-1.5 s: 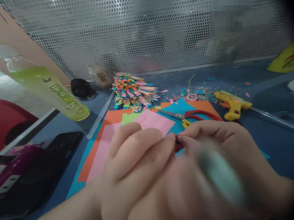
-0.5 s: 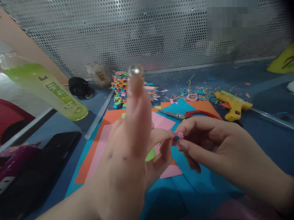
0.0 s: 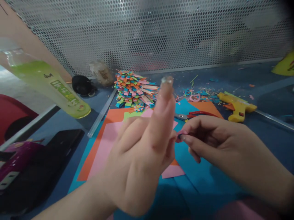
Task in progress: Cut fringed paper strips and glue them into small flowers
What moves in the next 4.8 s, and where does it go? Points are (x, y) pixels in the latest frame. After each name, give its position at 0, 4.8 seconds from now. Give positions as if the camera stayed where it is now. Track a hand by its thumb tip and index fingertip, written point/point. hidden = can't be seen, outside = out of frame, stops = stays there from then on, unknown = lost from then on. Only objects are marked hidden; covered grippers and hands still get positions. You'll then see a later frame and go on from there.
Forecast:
left hand: (164, 134)/(175, 122) (167, 148)/(184, 140)
right hand: (180, 137)/(183, 142) (183, 145)/(186, 156)

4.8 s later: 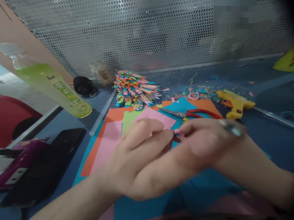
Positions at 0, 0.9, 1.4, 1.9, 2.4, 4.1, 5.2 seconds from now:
left hand: (162, 144)/(178, 136) (167, 140)/(185, 118) (173, 158)/(179, 159) (165, 144)/(177, 136) (168, 138)/(142, 73) unknown
right hand: (178, 141)/(180, 151) (185, 140)/(186, 152) (176, 144)/(181, 155) (179, 142)/(182, 154) (179, 140)/(175, 144) (175, 144)/(176, 148) (172, 146)/(183, 147)

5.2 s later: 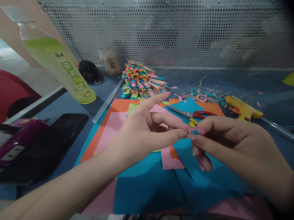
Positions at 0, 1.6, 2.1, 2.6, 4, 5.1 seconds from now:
small pink paper flower with blue center: (196, 132) (197, 135) (198, 134) (202, 127) (191, 126) (191, 127)
left hand: (187, 132)/(171, 93) (191, 135)/(175, 95) (187, 134)/(170, 95) (187, 131)/(163, 86) (189, 132)/(178, 100) (188, 134)/(176, 102)
right hand: (186, 142)/(195, 144) (185, 144)/(194, 147) (189, 142)/(193, 147) (194, 135)/(195, 134) (200, 133)/(190, 133) (201, 136)/(192, 136)

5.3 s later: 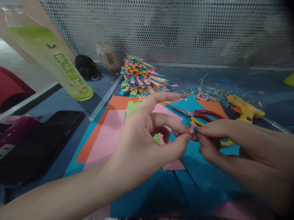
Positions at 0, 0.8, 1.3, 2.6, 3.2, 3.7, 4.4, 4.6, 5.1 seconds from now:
small pink paper flower with blue center: (194, 130) (192, 127) (187, 134) (179, 125) (178, 127) (188, 114) (181, 120) (181, 124) (179, 127)
left hand: (190, 136)/(180, 100) (189, 134)/(181, 106) (194, 140)/(181, 108) (179, 129)/(167, 99) (179, 131)/(168, 103) (158, 103)/(147, 86) (144, 116)/(141, 99) (139, 115)/(138, 103) (145, 120)/(139, 101)
right hand: (204, 135)/(198, 144) (209, 125)/(198, 130) (188, 132)/(194, 145) (181, 119)/(181, 120) (179, 126)/(181, 133) (186, 115)/(188, 121) (182, 122)/(178, 124) (179, 124)/(178, 128) (179, 125)/(181, 129)

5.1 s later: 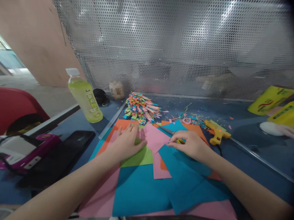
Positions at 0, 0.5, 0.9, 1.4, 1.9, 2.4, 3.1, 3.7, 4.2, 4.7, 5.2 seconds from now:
small pink paper flower with blue center: (168, 144) (164, 143) (148, 142) stops
scissors with red and yellow handles: (174, 134) (174, 134) (174, 134) (174, 134) (174, 134) (174, 134) (181, 131) (165, 123) (184, 104) (175, 109) (174, 116)
small pink paper sheet: (155, 138) (152, 138) (151, 144) (151, 141) (151, 141) (150, 140) (135, 140) (137, 142) (137, 143) (137, 142) (137, 149)
left hand: (144, 139)/(140, 125) (151, 147)/(151, 132) (148, 146)/(150, 130) (158, 154)/(164, 142) (158, 154)/(165, 143) (158, 154)/(161, 143) (159, 165)/(163, 149) (158, 165)/(163, 153) (157, 167)/(163, 153) (158, 165)/(163, 153) (148, 141)/(153, 138)
right hand: (168, 143)/(170, 146) (167, 145)/(164, 146) (174, 135)/(172, 137) (175, 143)/(174, 132) (175, 143)/(174, 133) (175, 139)/(173, 130) (182, 134)/(185, 136) (166, 129)/(162, 134) (180, 109)/(175, 109) (172, 114)/(169, 115) (173, 115)/(172, 111)

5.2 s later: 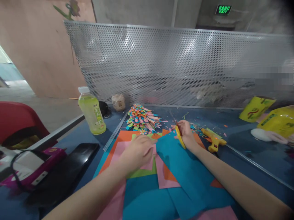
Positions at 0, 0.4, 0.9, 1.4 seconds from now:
scissors with red and yellow handles: (177, 127) (173, 128) (174, 133) (174, 132)
left hand: (153, 150)/(157, 147) (142, 139)/(145, 134) (152, 135)/(154, 133) (155, 135)/(158, 134)
right hand: (175, 125)/(173, 121) (170, 142)/(176, 128) (173, 135)/(173, 133) (174, 135)/(174, 134)

